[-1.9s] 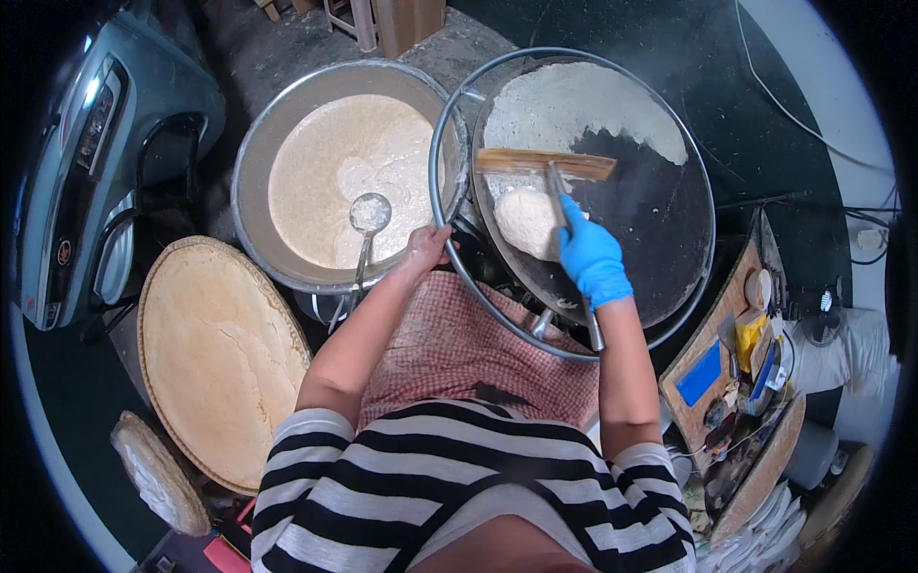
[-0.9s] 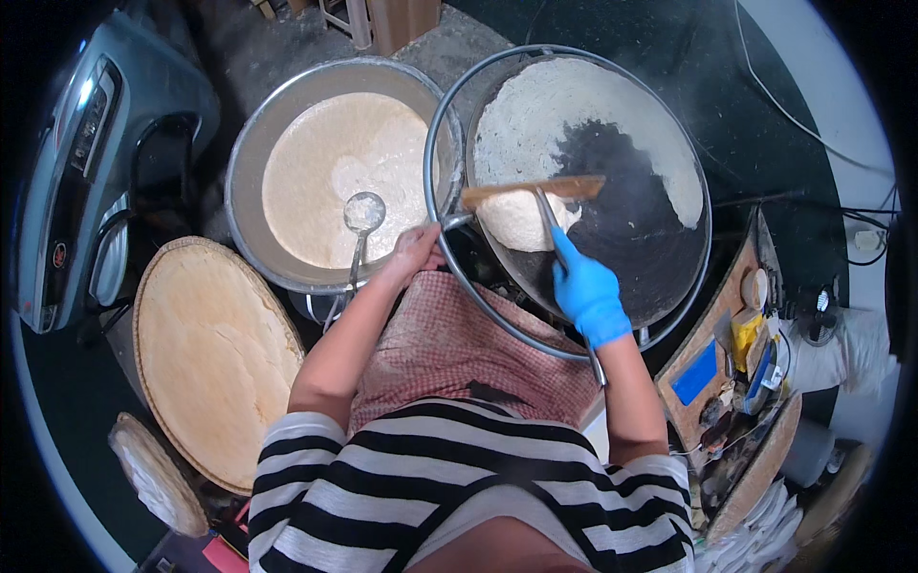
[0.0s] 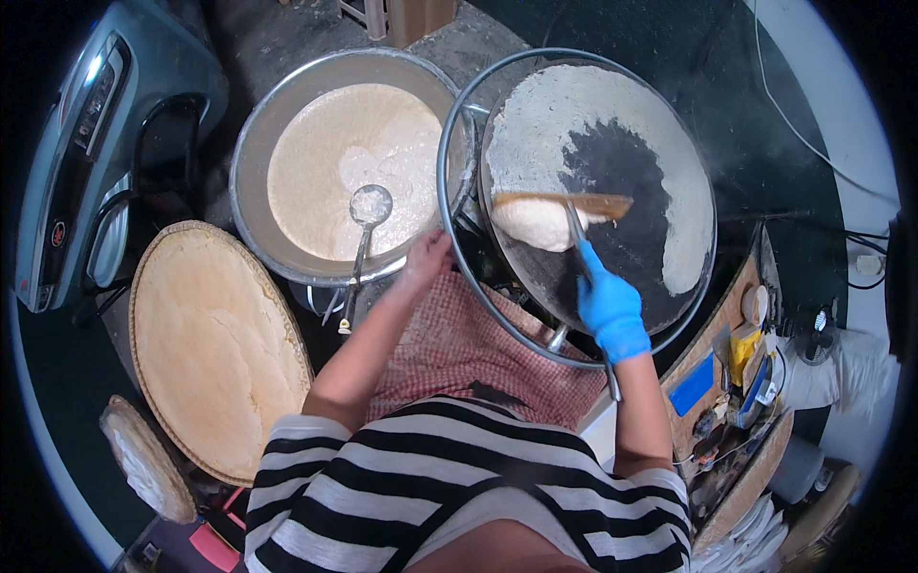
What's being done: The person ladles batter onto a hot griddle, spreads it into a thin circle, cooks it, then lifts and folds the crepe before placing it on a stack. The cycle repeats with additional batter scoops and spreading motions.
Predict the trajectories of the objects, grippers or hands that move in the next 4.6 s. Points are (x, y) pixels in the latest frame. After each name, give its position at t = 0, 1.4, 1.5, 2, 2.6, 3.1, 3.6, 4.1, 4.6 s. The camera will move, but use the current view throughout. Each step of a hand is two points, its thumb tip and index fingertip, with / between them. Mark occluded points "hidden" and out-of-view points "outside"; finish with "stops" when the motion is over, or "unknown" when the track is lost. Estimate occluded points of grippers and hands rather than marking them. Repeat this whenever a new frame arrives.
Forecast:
wooden T-shaped batter spreader with metal handle: (577, 232) (588, 228) (580, 195) (555, 180) (601, 161) (618, 180) (628, 189) (626, 192) (618, 199)
left hand: (448, 237)/(454, 241) (459, 242)/(460, 252) (451, 223)/(454, 235) (474, 276)/(471, 284) (415, 234)/(424, 242) (436, 255)/(447, 267) (447, 247)/(453, 258) (465, 285)/(471, 290) (432, 198)/(436, 210)
right hand: (583, 279)/(584, 243) (594, 268)/(592, 231) (582, 226)/(583, 192) (566, 224)/(569, 191) (641, 195)/(628, 174) (640, 209)/(636, 191) (638, 221)/(640, 199) (634, 222)/(636, 201) (632, 236)/(631, 215)

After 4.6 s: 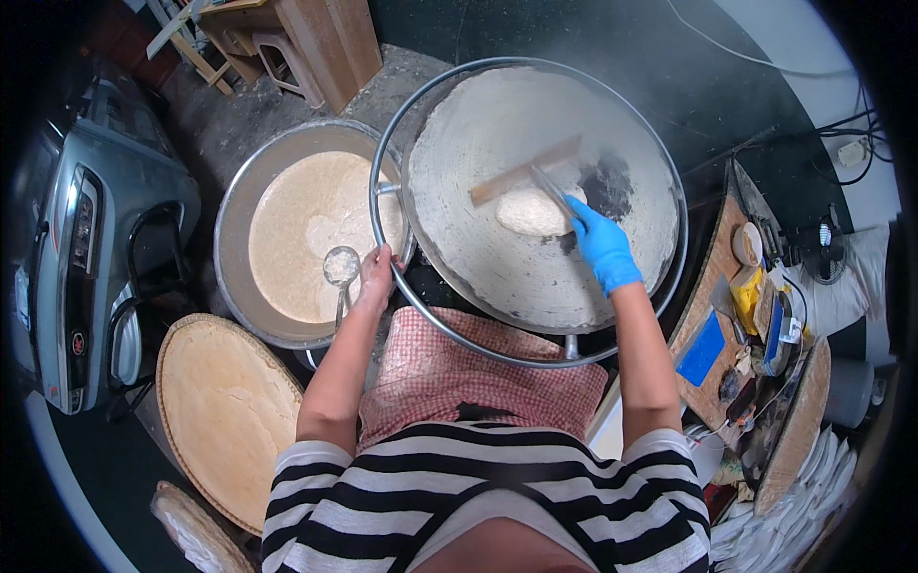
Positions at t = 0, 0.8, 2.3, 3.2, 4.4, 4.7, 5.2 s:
wooden T-shaped batter spreader with metal handle: (552, 191) (541, 191) (490, 199) (596, 261) (379, 204) (499, 243) (506, 274)
left hand: (386, 246)/(394, 255) (384, 249)/(394, 257) (419, 315)/(432, 320) (461, 337)/(468, 344) (437, 310)/(439, 322) (469, 334)/(466, 346) (519, 325)/(521, 318)
right hand: (577, 222)/(571, 202) (570, 221)/(561, 200) (534, 201)/(521, 192) (599, 301)/(604, 285) (417, 200)/(432, 206) (537, 276)/(541, 256) (656, 349)/(680, 338)

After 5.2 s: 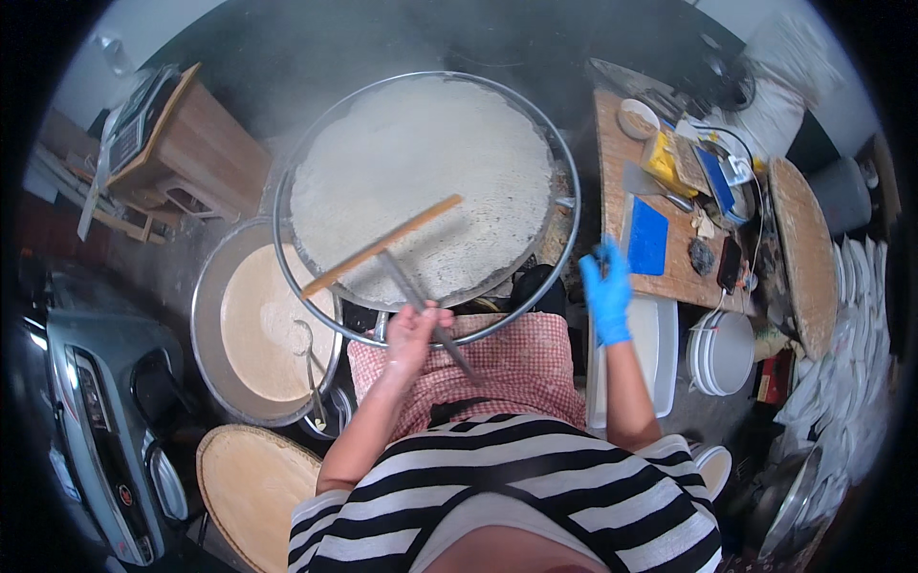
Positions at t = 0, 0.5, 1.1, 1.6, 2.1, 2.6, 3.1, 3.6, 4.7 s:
wooden T-shaped batter spreader with metal handle: (397, 274) (363, 307) (389, 294) (392, 253) (367, 239) (342, 282) (346, 280) (348, 274) (292, 304)
blue plastic scraper with metal edge: (645, 236) (642, 235) (520, 269) (489, 202) (474, 254) (457, 271) (544, 210) (460, 331) (382, 304)
left hand: (431, 310)/(434, 304) (399, 342)/(399, 339) (375, 325)/(406, 337) (392, 300)/(407, 305) (367, 294)/(393, 293) (349, 336)/(369, 330) (355, 334)/(375, 327) (355, 334)/(376, 326) (317, 358)/(332, 345)
right hand: (585, 264)/(606, 241) (637, 246)/(677, 230) (530, 270)/(518, 265) (518, 235)/(525, 208) (496, 262)/(489, 256) (479, 279)/(469, 272) (563, 228)/(549, 211) (488, 342)/(468, 325) (381, 318)/(377, 310)

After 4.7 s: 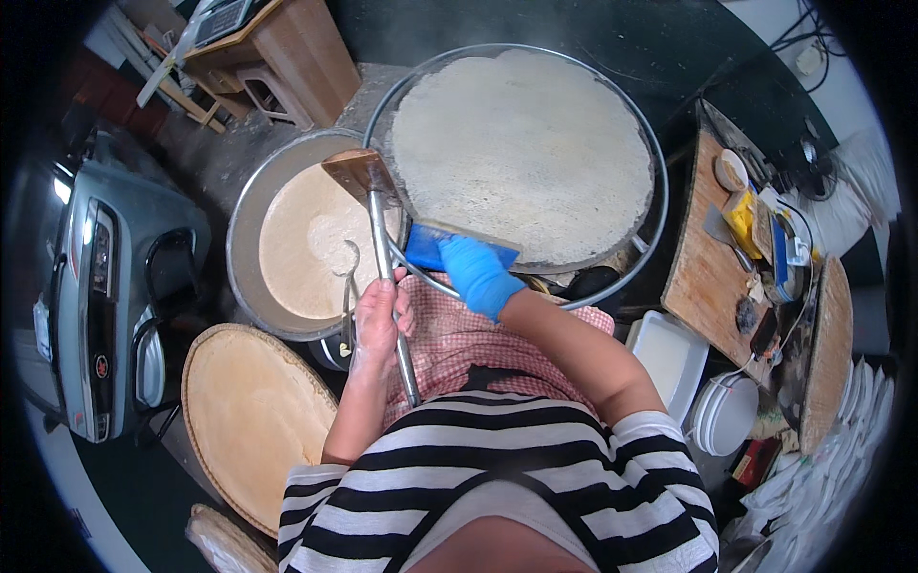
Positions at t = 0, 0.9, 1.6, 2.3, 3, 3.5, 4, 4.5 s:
wooden T-shaped batter spreader with metal handle: (377, 215) (417, 206) (384, 211) (410, 205) (384, 217) (369, 219) (394, 213) (354, 231)
blue plastic scraper with metal edge: (459, 249) (607, 267) (655, 185) (628, 221) (633, 264) (646, 166) (608, 270) (511, 247)
left hand: (385, 278)/(404, 271) (419, 271)/(437, 263) (395, 273)/(408, 267) (420, 266)/(430, 258) (400, 275)/(411, 266) (387, 277)/(396, 269) (407, 273)/(417, 266) (377, 287)/(386, 277)
right hand: (454, 262)/(452, 254) (613, 279)/(607, 262) (663, 211)/(656, 190) (638, 232)/(632, 220) (642, 294)/(631, 262) (662, 190)/(653, 166) (607, 286)/(600, 262) (512, 269)/(494, 246)

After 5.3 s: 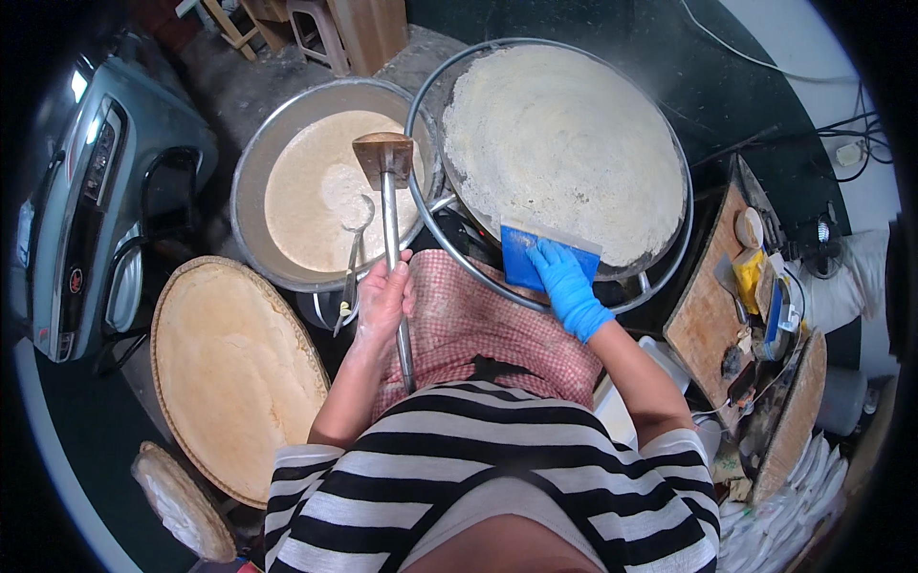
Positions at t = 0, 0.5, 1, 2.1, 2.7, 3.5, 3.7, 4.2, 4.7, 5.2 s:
wooden T-shaped batter spreader with metal handle: (389, 199) (395, 198) (400, 195) hidden (633, 394) stops
blue plastic scraper with metal edge: (548, 259) (540, 273) (529, 256) (649, 396) (619, 391) (620, 349) (607, 323) stops
left hand: (403, 262)/(411, 254) (409, 261)/(416, 255) (413, 258)/(422, 252) (539, 329)/(548, 310) (478, 302)/(480, 303) (465, 267)/(465, 280) (466, 268)/(456, 280) (442, 257)/(448, 275) (451, 267)/(451, 274) (450, 268)/(445, 274)
right hand: (548, 272)/(534, 249) (538, 284)/(525, 261) (523, 273)/(513, 247) (656, 410)/(638, 393) (638, 392)/(629, 381) (612, 368)/(607, 353) (601, 344)/(604, 326) stops

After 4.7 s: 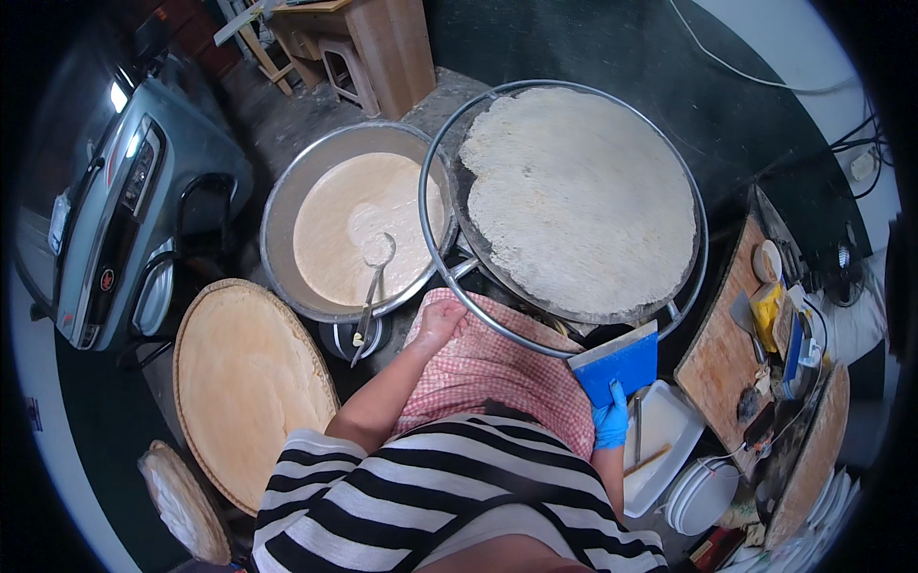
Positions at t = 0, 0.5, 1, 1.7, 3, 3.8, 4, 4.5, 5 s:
blue plastic scraper with metal edge: (615, 365) (612, 362) (611, 362) (613, 361) (613, 361) (613, 361) (613, 361) (658, 316) (595, 285)

